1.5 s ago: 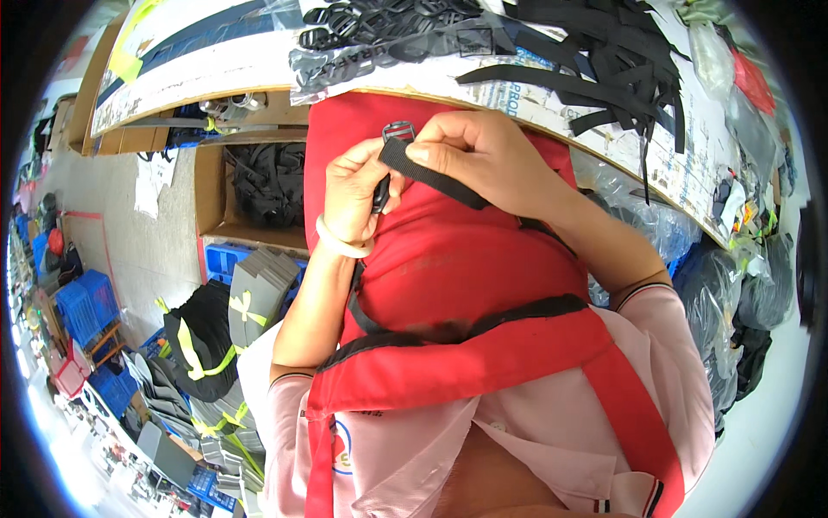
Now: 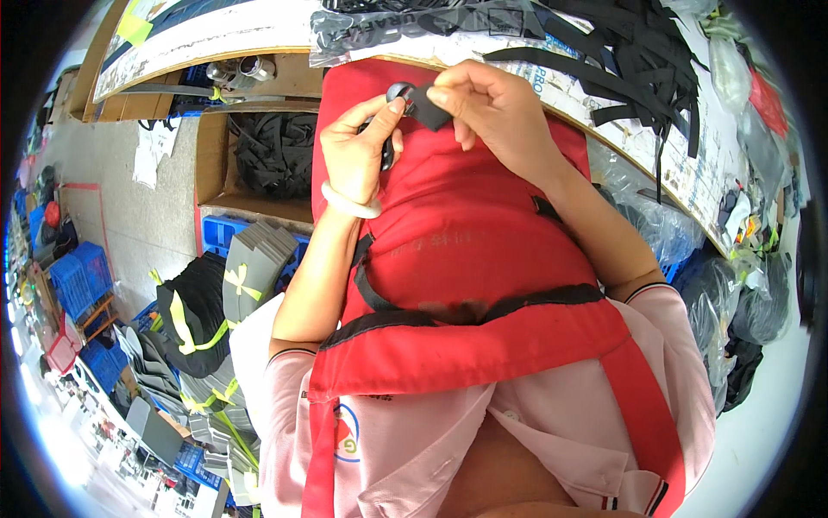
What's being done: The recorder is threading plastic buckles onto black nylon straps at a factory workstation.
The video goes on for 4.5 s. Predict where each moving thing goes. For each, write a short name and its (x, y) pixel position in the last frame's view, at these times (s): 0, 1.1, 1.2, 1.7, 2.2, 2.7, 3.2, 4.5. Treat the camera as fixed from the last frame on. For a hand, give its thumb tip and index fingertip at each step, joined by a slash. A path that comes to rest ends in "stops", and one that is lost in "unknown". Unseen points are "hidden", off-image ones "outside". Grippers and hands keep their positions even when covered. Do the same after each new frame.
black nylon strap: (431, 110) (313, 200) (299, 169) hidden hidden hidden hidden hidden
black plastic buckle: (401, 97) (307, 184) (294, 197) hidden hidden hidden hidden hidden
black nylon strap: (576, 69) (576, 69) (576, 69) (576, 69) (576, 69) (480, 42) (435, 149) (441, 143)
black plastic buckle: hidden hidden hidden (328, 182) (378, 128) (398, 120) (385, 111) (400, 122)
left hand: (400, 105)/(404, 100) (298, 192)/(299, 178) (277, 199)/(277, 185) (372, 179)/(335, 123) (357, 134)/(374, 136) (386, 125)/(398, 130) (387, 129)/(385, 120) (396, 137)/(392, 124)
right hand: (440, 99)/(436, 98) (309, 164)/(317, 172) (313, 129)/(320, 137) (333, 178)/(336, 183) (391, 142)/(388, 148) (505, 52)/(501, 45) (418, 122)/(418, 140) (408, 106)/(397, 106)

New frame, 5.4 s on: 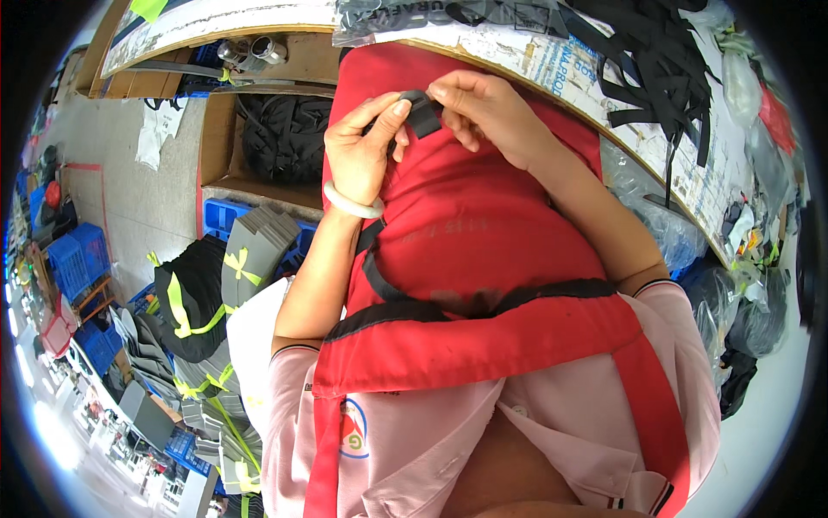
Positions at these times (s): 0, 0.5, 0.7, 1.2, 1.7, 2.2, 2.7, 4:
black nylon strap: (424, 122) (295, 131) hidden hidden hidden hidden hidden hidden
black plastic buckle: (413, 102) (220, 147) hidden hidden hidden hidden hidden hidden
black nylon strap: hidden hidden hidden hidden (727, 142) (725, 152) (581, 140) (468, 113)
black plastic buckle: hidden hidden hidden (414, 116) (437, 102) (450, 104) (480, 118) (449, 76)
left hand: (405, 109)/(407, 97) (207, 177)/(208, 158) (319, 131)/(324, 112) (379, 111)/(399, 106) (434, 105)/(440, 104) (446, 106)/(452, 118) (469, 119)/(485, 123) (449, 99)/(447, 80)
right hand: (434, 98)/(443, 117) (413, 85)/(408, 90) (377, 146)/(372, 138) (428, 104)/(426, 118) (571, 123)/(567, 119) (712, 167)/(714, 169) (542, 159)/(541, 137) (475, 72)/(459, 85)

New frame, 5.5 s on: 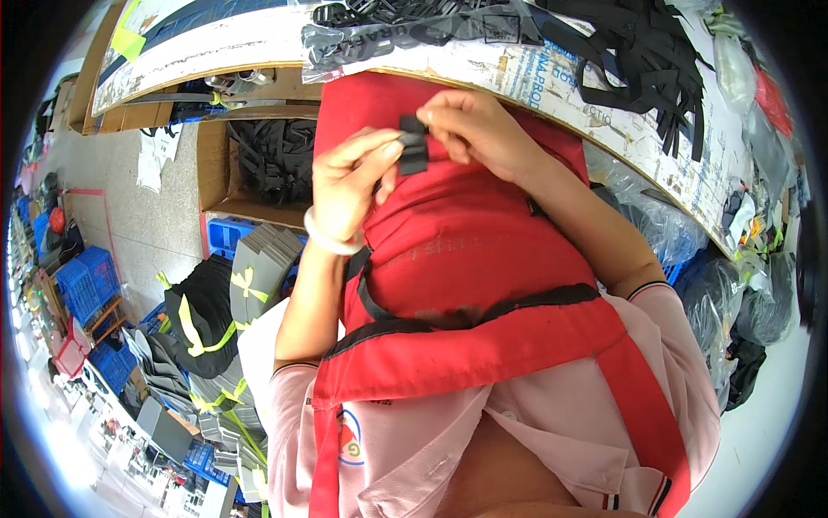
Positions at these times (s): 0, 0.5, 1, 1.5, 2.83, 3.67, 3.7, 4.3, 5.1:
black nylon strap: hidden hidden hidden hidden (555, 51) (569, 158) (537, 179) (481, 173) (457, 161)
black plastic buckle: hidden hidden (409, 153) (415, 147) (432, 148) (433, 118) (428, 113) (417, 111) (416, 123)
left hand: (389, 151)/(396, 137) (327, 149)/(334, 122) (397, 161)/(408, 137) (413, 155)/(420, 142) (430, 151)/(437, 146) (424, 125)/(438, 124) (424, 125)/(438, 120) (424, 128)/(422, 108) (401, 119)/(415, 112)
right hand: (432, 113)/(428, 127) (377, 178)/(368, 173) (421, 145)/(422, 162) (589, 104)/(589, 94) (560, 60)/(568, 52) (546, 99)/(546, 93) (524, 114)/(524, 113) (453, 106)/(445, 122) (429, 124)/(422, 110)

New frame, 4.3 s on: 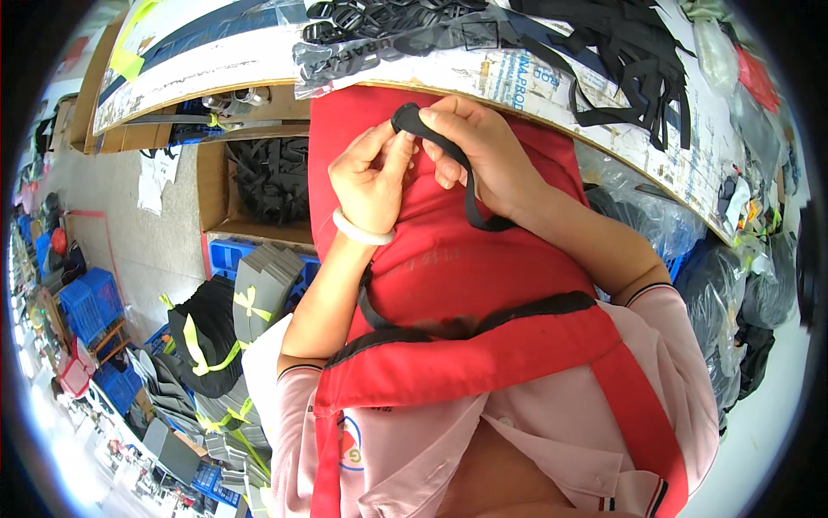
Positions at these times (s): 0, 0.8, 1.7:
black nylon strap: (467, 175) (445, 167) (407, 150)
black plastic buckle: (402, 122) (402, 133) (361, 180)
left hand: (410, 137)/(407, 118) (388, 131)/(401, 124) (339, 184)/(346, 171)
right hand: (435, 113)/(429, 129) (414, 132)/(407, 120) (428, 106)/(425, 109)

